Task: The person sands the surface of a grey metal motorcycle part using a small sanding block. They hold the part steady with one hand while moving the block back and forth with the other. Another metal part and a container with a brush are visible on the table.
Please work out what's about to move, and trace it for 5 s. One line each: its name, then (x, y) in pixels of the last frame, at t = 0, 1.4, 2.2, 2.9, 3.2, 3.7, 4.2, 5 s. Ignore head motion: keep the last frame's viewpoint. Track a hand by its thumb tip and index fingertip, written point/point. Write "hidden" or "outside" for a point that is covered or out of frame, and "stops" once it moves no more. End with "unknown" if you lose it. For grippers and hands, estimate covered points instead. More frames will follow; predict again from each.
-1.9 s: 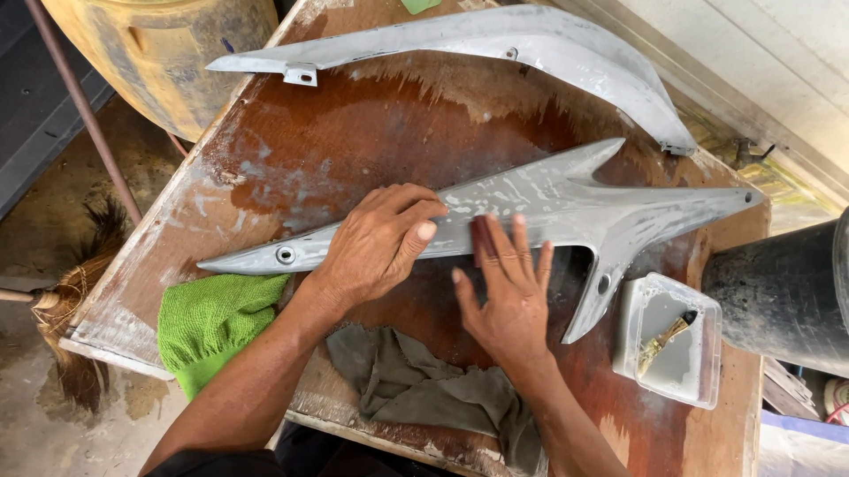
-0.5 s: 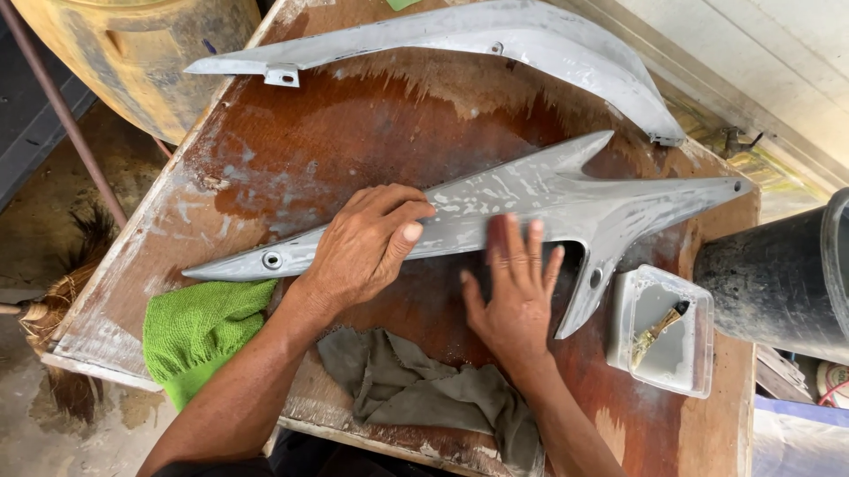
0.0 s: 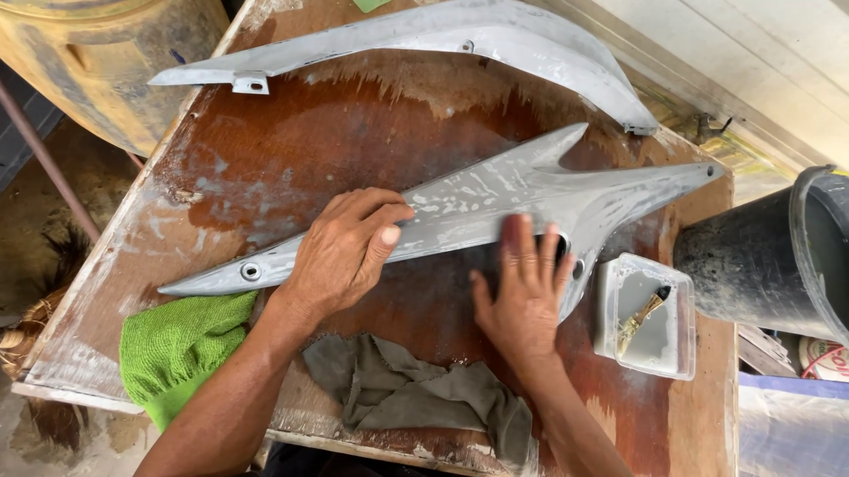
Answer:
small dark red sanding block: (511, 236) (418, 247) (407, 249) (492, 230) (533, 225) (539, 219) (562, 219) hidden
grey forked motorcycle panel: (474, 209) (477, 209) (475, 211) (498, 204) (499, 199) (488, 199) (494, 194) (497, 191)
left hand: (389, 231)/(409, 216) (316, 195)/(392, 199) (312, 195)/(387, 198) (433, 245)/(437, 205) (456, 244)/(465, 207) (499, 244)/(508, 197) (502, 251)/(513, 201) (612, 313)/(606, 296)
right hand: (477, 276)/(507, 226) (394, 296)/(409, 241) (393, 297)/(402, 243) (458, 273)/(487, 218) (495, 256)/(527, 217) (513, 252)/(533, 210) (532, 244)/(554, 209) (611, 307)/(616, 284)

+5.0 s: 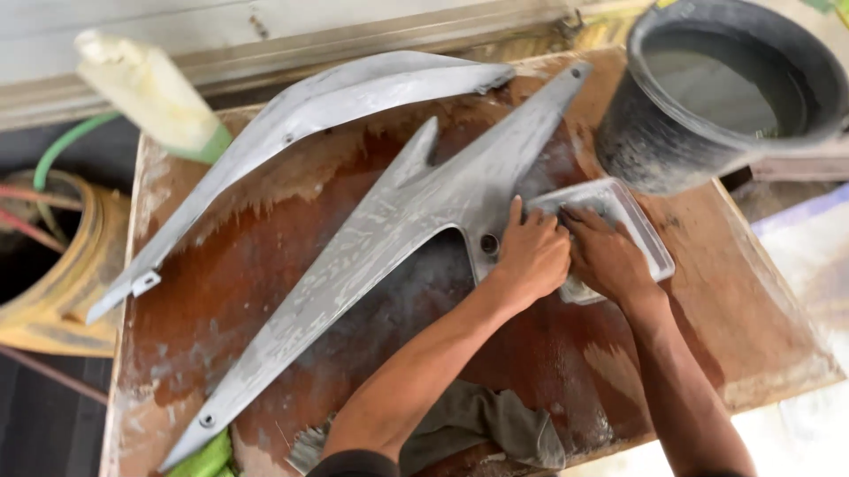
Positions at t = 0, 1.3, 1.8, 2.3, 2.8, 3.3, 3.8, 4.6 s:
small dark red sanding block: hidden (378, 202) (341, 231) (333, 234) (343, 214) (350, 194) (362, 190) (380, 173)
grey forked motorcycle panel: (402, 216) (383, 238) (376, 242) stops
left hand: (565, 253)/(556, 239) (349, 259)/(328, 234) (343, 261)/(322, 236) (344, 263)/(325, 238) (349, 264)/(329, 237) (354, 269)/(338, 238) (358, 272)/(341, 241) (364, 276)/(345, 240)
right hand: (566, 246)/(563, 222) (378, 216)/(373, 202) (344, 248)/(341, 237) (337, 248)/(336, 239) (347, 227)/(345, 218) (354, 202)/(353, 194) (363, 202)/(370, 197) (380, 177)/(385, 173)

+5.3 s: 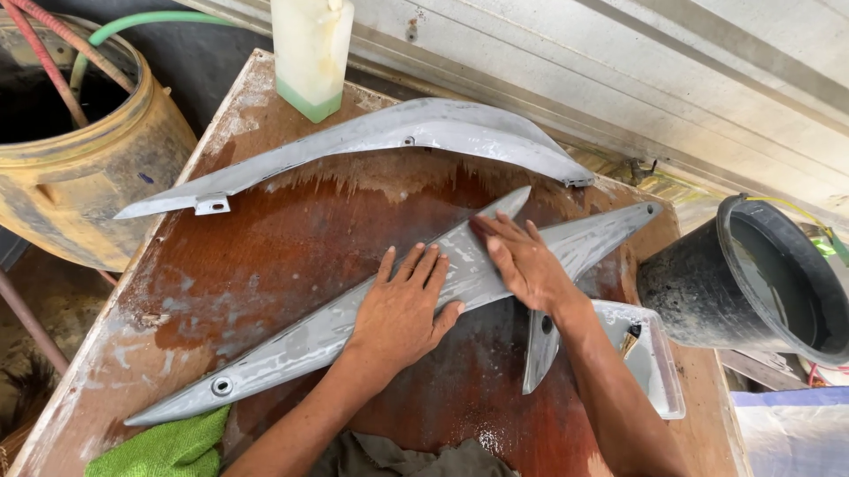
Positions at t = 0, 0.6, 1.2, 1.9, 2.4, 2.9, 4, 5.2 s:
small dark red sanding block: (483, 228) (478, 240) (452, 262) (453, 255) (496, 257) (513, 253) (454, 278) (444, 252)
left hand: (456, 303)/(441, 260) (457, 298)/(430, 256) (459, 297)/(419, 250) (460, 296)/(421, 252) (461, 314)/(445, 260) (467, 316)/(449, 267) (458, 307)/(424, 250) (453, 309)/(412, 234)
right hand: (490, 238)/(471, 228) (487, 251)/(469, 239) (467, 275)/(442, 264) (470, 268)/(444, 259) (514, 266)/(483, 250) (524, 264)/(502, 254) (462, 292)/(446, 285) (447, 266)/(435, 260)

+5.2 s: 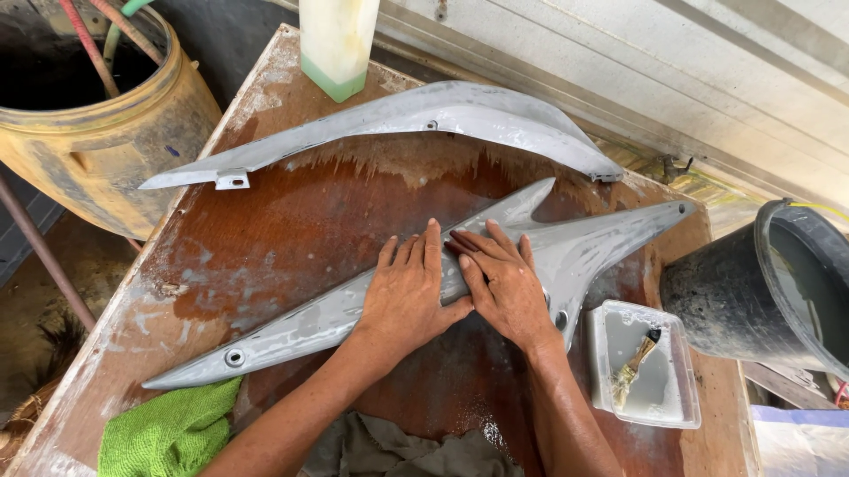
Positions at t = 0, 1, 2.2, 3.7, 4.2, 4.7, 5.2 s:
small dark red sanding block: (460, 244) (508, 227) (506, 251) (527, 249) (505, 250) (499, 242) (454, 251)
grey forked motorcycle panel: (464, 260) (463, 262) (492, 258) (493, 255) (477, 253) (458, 252) (447, 258)
left hand: (466, 303)/(428, 223) (475, 308)/(446, 242) (479, 316)/(464, 252) (473, 315)/(466, 252) (438, 272)/(451, 249) (369, 255)/(365, 278) (363, 252)/(355, 282)
right hand: (462, 259)/(450, 252) (506, 244)/(494, 227) (503, 269)/(497, 261) (524, 265)/(519, 254) (500, 267)/(498, 252) (491, 258)/(489, 242) (449, 269)/(447, 248)

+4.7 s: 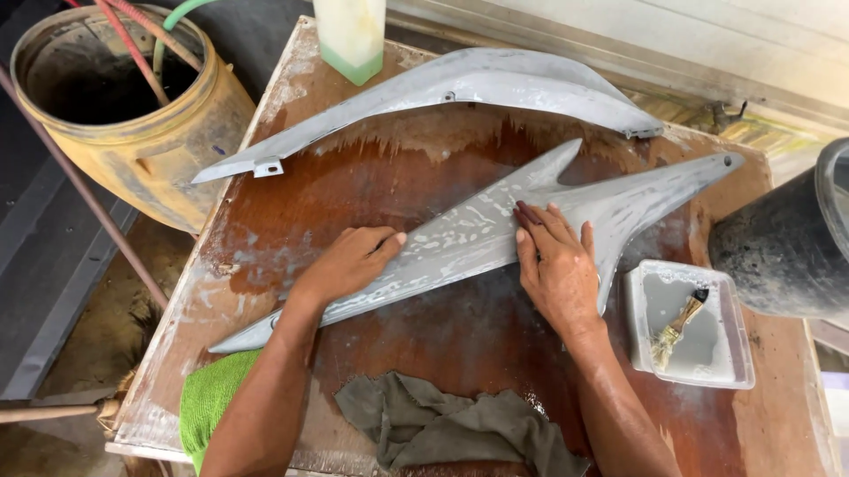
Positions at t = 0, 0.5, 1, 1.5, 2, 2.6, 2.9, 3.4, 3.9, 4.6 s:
small dark red sanding block: (525, 215) (481, 226) (435, 243) (404, 255) (396, 264) (360, 283) (406, 252) (397, 250) (426, 238) (445, 232)
grey forked motorcycle panel: (486, 228) (475, 234) stops
left hand: (399, 236)/(397, 259) (393, 234)/(388, 264) (374, 199)/(403, 242) (367, 194)/(409, 238) stops
right hand: (518, 231)/(516, 215) (476, 244)/(473, 224) (427, 261)/(426, 242) (404, 273)/(397, 249) (398, 282)/(387, 256) (359, 308)/(352, 286) (410, 267)/(403, 247) (400, 270)/(396, 245) (427, 252)/(422, 239) (443, 246)/(439, 242)

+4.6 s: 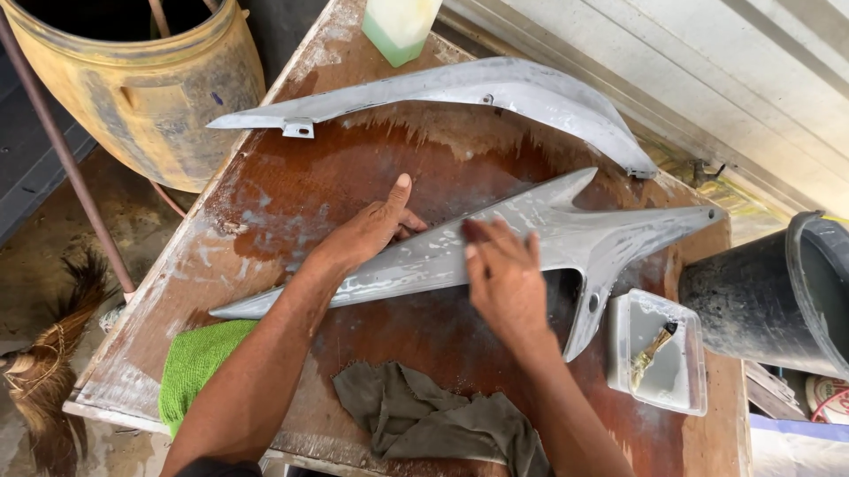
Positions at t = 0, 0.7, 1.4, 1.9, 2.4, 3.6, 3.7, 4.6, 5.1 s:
small dark red sanding block: (474, 232) (444, 248) (462, 245) (489, 241) (531, 232) (473, 231) (500, 218) (542, 202) (536, 216)
grey forked motorcycle panel: (492, 242) (491, 244) (492, 245) (489, 244) (491, 244) (499, 240) (500, 240) (509, 239) (516, 237)
left hand: (402, 176)/(421, 229) (399, 179)/(422, 229) (400, 180)/(423, 229) (404, 183)/(424, 228) (433, 244)/(423, 237) (427, 233)/(426, 239) (429, 235)/(426, 239) (430, 227)/(424, 238) (467, 231)/(459, 208)
right hand: (470, 245)/(463, 240) (444, 264)/(436, 250) (459, 258)/(454, 249) (492, 254)/(484, 249) (533, 241)/(525, 240) (477, 244)/(471, 252) (501, 230)/(496, 236) (545, 211)/(533, 217) (539, 228)/(526, 230)

